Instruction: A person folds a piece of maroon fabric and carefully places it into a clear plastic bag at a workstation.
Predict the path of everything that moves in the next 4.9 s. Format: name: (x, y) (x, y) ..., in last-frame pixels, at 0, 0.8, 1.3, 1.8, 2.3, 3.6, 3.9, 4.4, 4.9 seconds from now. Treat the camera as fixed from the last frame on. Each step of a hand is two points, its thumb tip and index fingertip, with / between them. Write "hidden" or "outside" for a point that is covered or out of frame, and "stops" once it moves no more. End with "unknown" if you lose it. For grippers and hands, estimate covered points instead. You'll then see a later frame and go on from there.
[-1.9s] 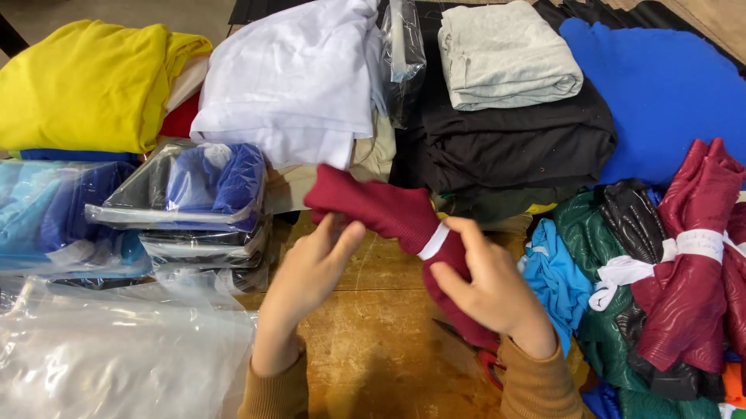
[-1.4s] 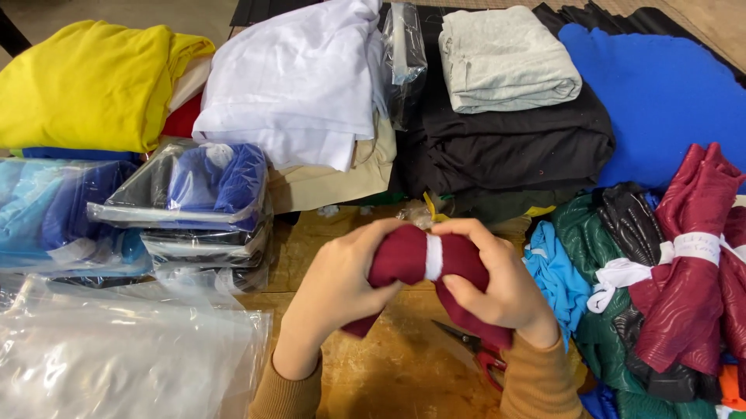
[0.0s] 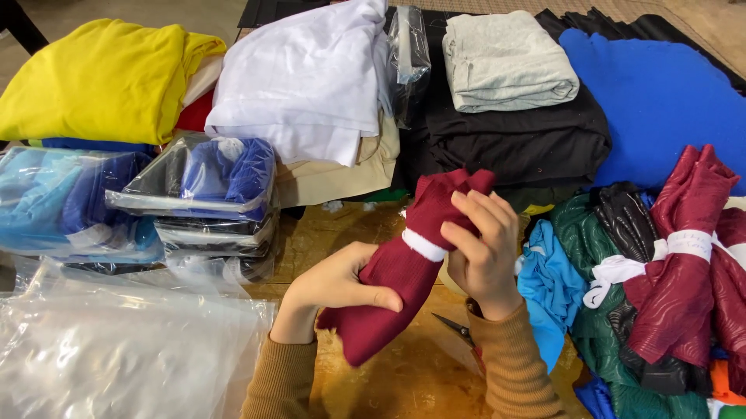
maroon fabric roll with white band: (408, 263) (410, 233) (399, 250) (385, 257) (378, 258) (382, 256) (385, 255) (385, 258) (396, 260)
clear plastic bag: (134, 349) (134, 349) (134, 349) (134, 349) (134, 349) (127, 348) (148, 335) (216, 280) (248, 267)
left hand: (401, 309)/(397, 288) (413, 266)/(411, 232) (347, 279)/(334, 244) (264, 312)/(242, 284) (286, 328)/(245, 299) (231, 268)/(189, 281) (197, 274)/(199, 279) (330, 269)/(311, 281) (378, 285)/(366, 264)
right hand: (459, 230)/(442, 226) (412, 291)/(412, 206) (405, 271)/(418, 218) (398, 280)/(401, 234) (395, 281)/(398, 234) (394, 283)/(398, 230) (393, 283)/(397, 230) (392, 284)/(399, 231) (362, 287)/(356, 268)

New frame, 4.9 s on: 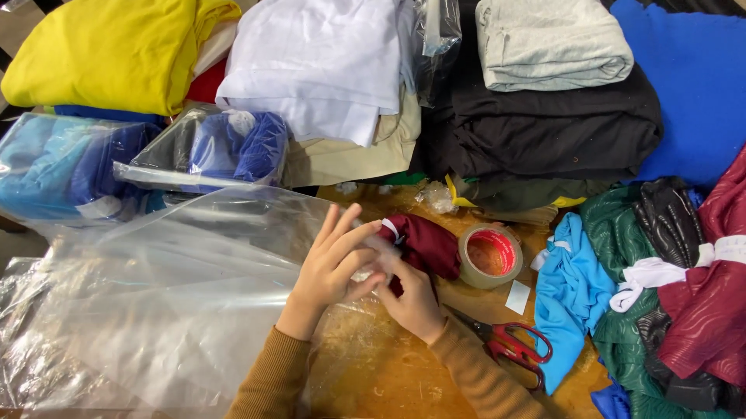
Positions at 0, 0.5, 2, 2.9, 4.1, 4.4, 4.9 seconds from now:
clear plastic bag: (233, 274) (322, 227) (484, 229) (515, 249) (506, 242) (496, 228) (504, 241)
clear plastic bag: hidden (203, 328) (203, 328) (214, 313) (215, 321) (217, 302) (131, 212)
left hand: (388, 278)/(376, 254) (335, 301)/(300, 251) (356, 366)/(335, 301) (275, 319)/(281, 318) (234, 279)/(231, 284) (186, 292)/(158, 295) (93, 281)/(103, 296)
right hand: (371, 276)/(366, 255) (409, 249)/(404, 241) (565, 225)/(576, 215) (599, 229)/(621, 234) (590, 234)/(608, 240) (589, 233)/(599, 237) (582, 235)/(595, 239)

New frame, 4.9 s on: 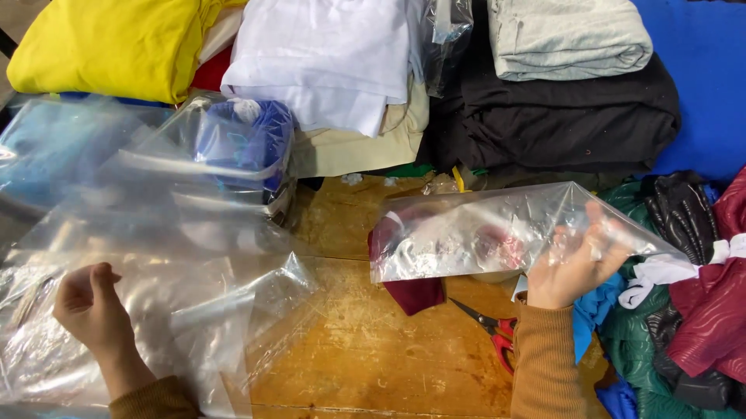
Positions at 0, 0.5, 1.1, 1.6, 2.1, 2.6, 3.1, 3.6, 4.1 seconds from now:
clear plastic bag: (513, 233) (373, 208) (390, 214) stops
clear plastic bag: (210, 320) (210, 320) (210, 320) (223, 322) (233, 326) (312, 223) (329, 221) (317, 232) (299, 237)
clear plastic bag: (140, 198) (136, 194) (141, 190) (144, 191) (143, 192) (107, 187) (116, 217) (136, 231) (124, 259)
left hand: (103, 265)/(113, 280) (105, 251)/(112, 279) (117, 247)/(124, 270) (121, 247)/(127, 267) (121, 251)/(112, 253) (83, 272)/(90, 283) (107, 265)/(103, 278) (137, 264)/(131, 273) (141, 229)/(122, 236)
right hand: (595, 227)/(608, 231) (427, 234)/(437, 192) outside/(214, 411) (236, 418)/(234, 412) (295, 302)/(290, 299) (395, 193)/(392, 200) (445, 206)/(435, 184) (424, 213)/(410, 194) (412, 214)/(394, 202)

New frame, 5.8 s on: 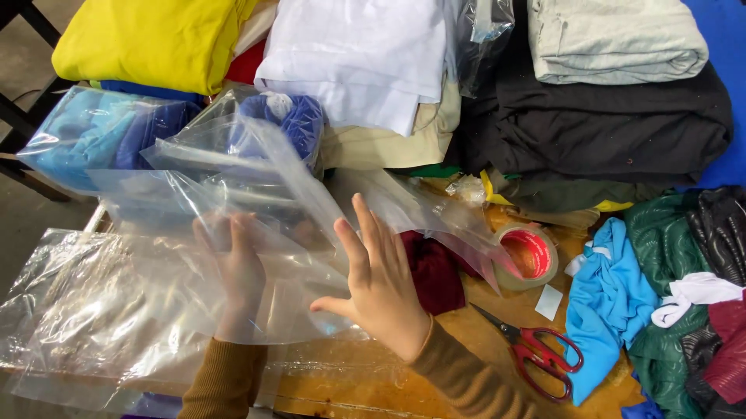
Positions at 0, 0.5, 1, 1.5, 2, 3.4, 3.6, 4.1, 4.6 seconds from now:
clear plastic bag: (239, 250) (269, 235) (348, 205) (344, 257) (364, 291) (371, 256) (373, 259) (372, 269) (375, 284)
clear plastic bag: (274, 180) (280, 171) (291, 189) (314, 188) (310, 198) hidden hidden hidden hidden
left hand: (237, 216)/(250, 216) (244, 216)/(221, 213) (257, 215)/(266, 221) (249, 227)/(257, 223) (266, 226)/(256, 206) (337, 328)/(353, 250) (338, 269)/(347, 243) (327, 247)/(330, 247) (337, 251)/(322, 251)
right hand: (308, 323)/(334, 225) (350, 245)/(354, 203) (457, 198)/(453, 188) (432, 219)/(427, 244) (420, 229)/(399, 216) (456, 198)/(436, 193) (448, 196)/(424, 196) (430, 202)/(407, 208) (421, 210)/(395, 217)

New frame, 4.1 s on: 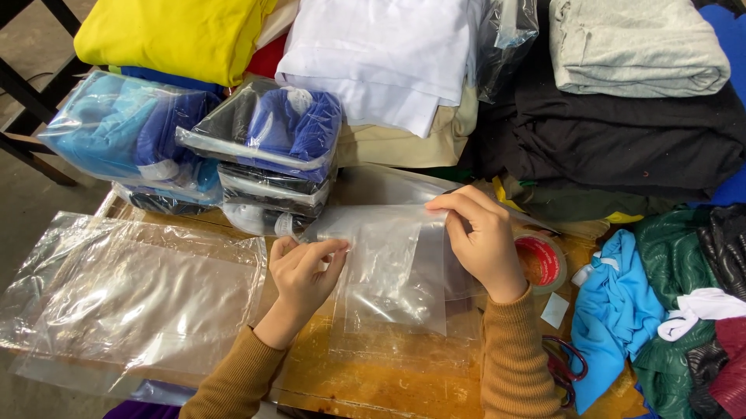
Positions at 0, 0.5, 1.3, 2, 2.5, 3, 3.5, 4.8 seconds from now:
clear plastic bag: (385, 268) (387, 283) (381, 284) (341, 304) (363, 305) (365, 299) (376, 301) (406, 243)
left hand: (340, 244)/(343, 244) (350, 248)/(335, 247) (322, 233)/(324, 232) (323, 235)/(323, 237) (327, 241)/(329, 249) (334, 247)/(340, 257) (344, 255)/(340, 272) (270, 224)/(265, 208)
right hand: (447, 204)/(424, 209) (437, 211)/(412, 217) (438, 222)/(419, 224) (386, 243)/(374, 247) (402, 236)/(389, 246) (406, 231)/(390, 238) (410, 225)/(392, 227) (487, 200)/(461, 195)

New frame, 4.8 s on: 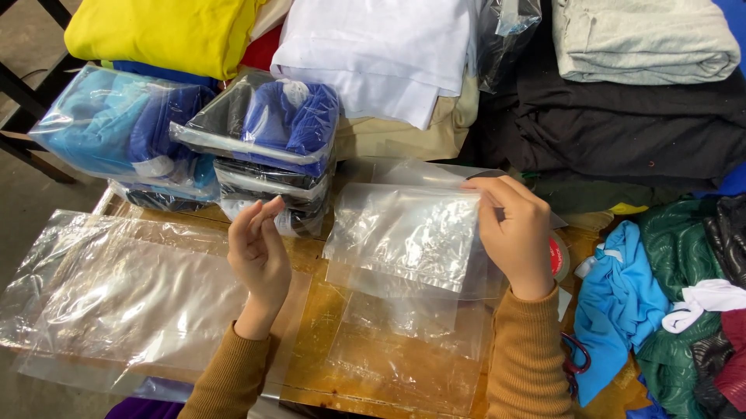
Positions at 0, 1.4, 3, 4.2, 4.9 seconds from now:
clear plastic bag: (408, 349) (408, 349) (408, 349) (379, 298) (409, 287)
clear plastic bag: (406, 239) (397, 244) (556, 318) hidden hidden
clear plastic bag: hidden hidden (388, 255) (292, 190) (311, 168)
left hand: (268, 221)/(262, 204) (320, 227)/(329, 228) (367, 231)/(362, 215) (235, 208)/(234, 235) (221, 262)/(163, 217)
right hand: (488, 194)/(461, 189) (474, 202)/(464, 186) (743, 294)/outside (403, 230)/(396, 227) (429, 217)/(424, 221)

